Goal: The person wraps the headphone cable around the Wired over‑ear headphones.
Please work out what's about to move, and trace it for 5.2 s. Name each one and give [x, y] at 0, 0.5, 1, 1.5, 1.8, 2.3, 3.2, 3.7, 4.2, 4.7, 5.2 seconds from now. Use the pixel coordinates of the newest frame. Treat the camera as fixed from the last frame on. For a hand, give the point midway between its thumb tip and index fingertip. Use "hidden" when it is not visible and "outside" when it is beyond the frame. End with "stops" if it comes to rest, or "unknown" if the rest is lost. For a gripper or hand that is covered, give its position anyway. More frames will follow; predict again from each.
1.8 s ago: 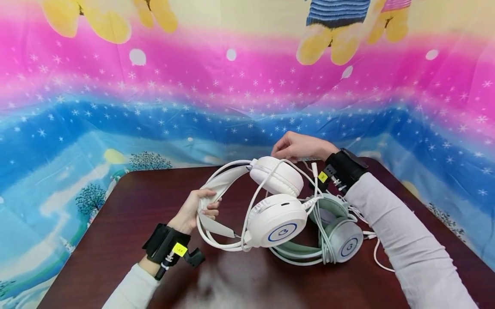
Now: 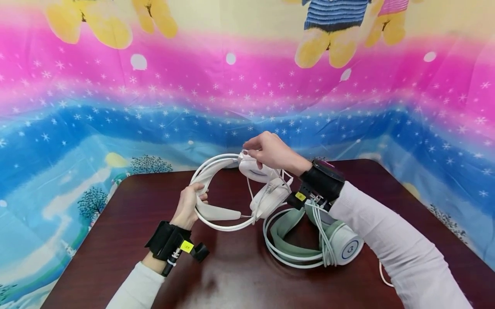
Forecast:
white over-ear headphones: [241, 191] [242, 190] [230, 179] [227, 168] [224, 164] [221, 161] [221, 155] [223, 153] [219, 153] [223, 154] [223, 153]
white headphone cable: [249, 159] [245, 166] [245, 164] [239, 170] [243, 177] [252, 194] [266, 210] [277, 206] [285, 203] [297, 201] [319, 199]
left hand: [203, 184] [203, 184] [194, 179] [190, 174] [188, 174] [185, 174] [187, 175] [189, 174] [188, 175] [193, 176] [193, 176]
right hand: [246, 150] [242, 167] [245, 169] [240, 179] [243, 186] [249, 202] [266, 220] [279, 218] [290, 213] [306, 208] [335, 209]

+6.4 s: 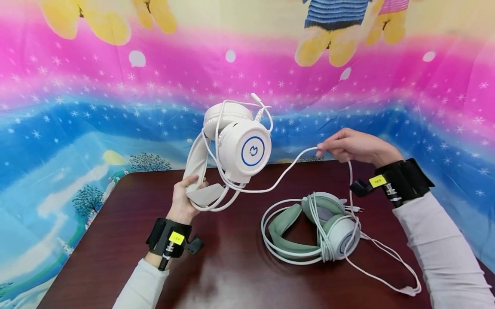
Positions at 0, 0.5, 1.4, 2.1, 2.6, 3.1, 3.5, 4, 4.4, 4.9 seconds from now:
white over-ear headphones: [228, 154] [227, 156] [232, 158] [227, 158] [220, 154] [220, 157] [225, 153] [226, 156] [221, 153] [215, 145]
white headphone cable: [316, 149] [311, 154] [344, 206] [353, 166] [290, 189] [249, 250] [249, 250] [249, 185] [247, 167] [266, 188]
green over-ear headphones: [311, 229] [303, 222] stops
left hand: [199, 175] [199, 175] [203, 178] [196, 177] [188, 176] [184, 174] [190, 170] [191, 170] [185, 168] [178, 166]
right hand: [320, 152] [314, 166] [370, 206] [367, 123] [299, 158] [282, 180] [229, 164] [232, 153] [240, 167] [263, 197]

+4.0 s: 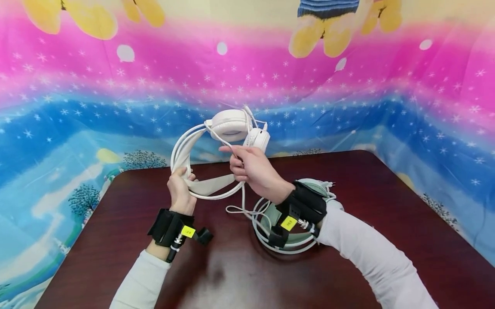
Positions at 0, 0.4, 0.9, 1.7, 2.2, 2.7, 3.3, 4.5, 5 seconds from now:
white over-ear headphones: [220, 152] [215, 149] [209, 141] [207, 140] [218, 149] [217, 150] [232, 165] [244, 179] [248, 181]
white headphone cable: [241, 180] [238, 161] [259, 183] [273, 186] [266, 180] [272, 169] [301, 158] [281, 142] [283, 149]
left hand: [185, 167] [178, 164] [171, 163] [170, 163] [178, 165] [177, 164] [196, 167] [202, 171] [206, 169]
right hand: [225, 148] [232, 162] [257, 192] [277, 192] [278, 184] [275, 168] [287, 149] [278, 129] [273, 132]

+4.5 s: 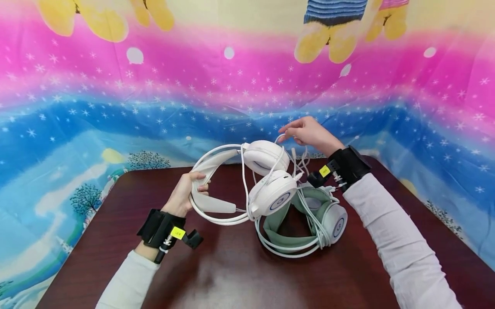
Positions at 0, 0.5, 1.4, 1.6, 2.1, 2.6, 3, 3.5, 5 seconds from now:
white over-ear headphones: [247, 182] [251, 184] [248, 181] [249, 185] [246, 188] [243, 186] [234, 181] [235, 175] [236, 175]
white headphone cable: [285, 146] [287, 153] [281, 149] [276, 149] [253, 167] [249, 171] [239, 173] [231, 207] [242, 225]
left hand: [205, 173] [210, 171] [207, 169] [209, 172] [206, 177] [202, 176] [198, 177] [192, 173] [194, 173]
right hand: [282, 132] [277, 136] [280, 143] [268, 144] [253, 157] [243, 161] [238, 182] [239, 244] [275, 203]

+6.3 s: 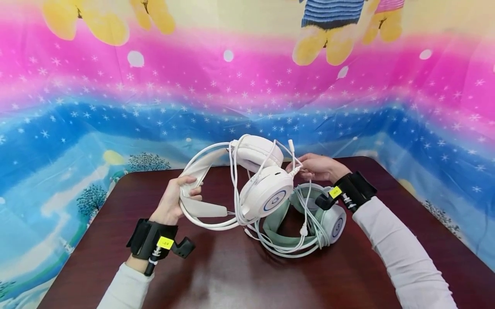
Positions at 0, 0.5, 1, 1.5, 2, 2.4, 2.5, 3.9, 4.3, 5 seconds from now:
white over-ear headphones: [241, 182] [239, 180] [240, 183] [240, 191] [248, 196] [250, 198] [250, 198] [249, 200] [250, 202] [249, 197]
white headphone cable: [298, 179] [298, 168] [298, 163] [289, 146] [286, 139] [277, 144] [273, 145] [268, 145] [260, 148] [253, 160]
left hand: [198, 174] [197, 173] [198, 173] [199, 181] [207, 181] stops
right hand: [291, 171] [286, 157] [284, 156] [288, 146] [285, 136] [277, 141] [274, 143] [270, 130] [259, 131] [244, 143]

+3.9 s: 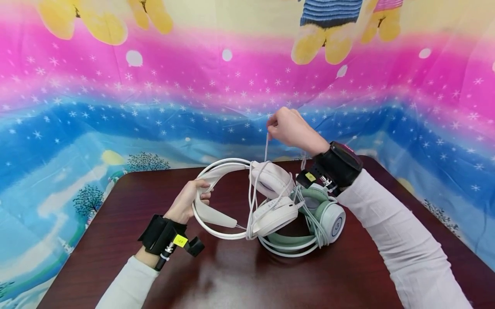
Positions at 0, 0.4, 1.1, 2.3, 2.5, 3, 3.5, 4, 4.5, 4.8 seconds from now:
white over-ear headphones: [248, 199] [249, 201] [248, 197] [233, 181] [231, 179] [230, 176] [228, 173] [229, 170] [227, 168] [226, 164]
white headphone cable: [267, 144] [259, 147] [251, 159] [228, 175] [228, 177] [236, 186] [237, 194] [240, 194] [236, 199] [235, 199]
left hand: [209, 182] [211, 183] [208, 182] [194, 177] [191, 176] [189, 175] [187, 173] [188, 171] [185, 169] [183, 167]
right hand: [269, 130] [257, 130] [242, 142] [229, 189] [230, 189] [235, 196] [239, 211] [250, 220] [246, 230] [249, 230]

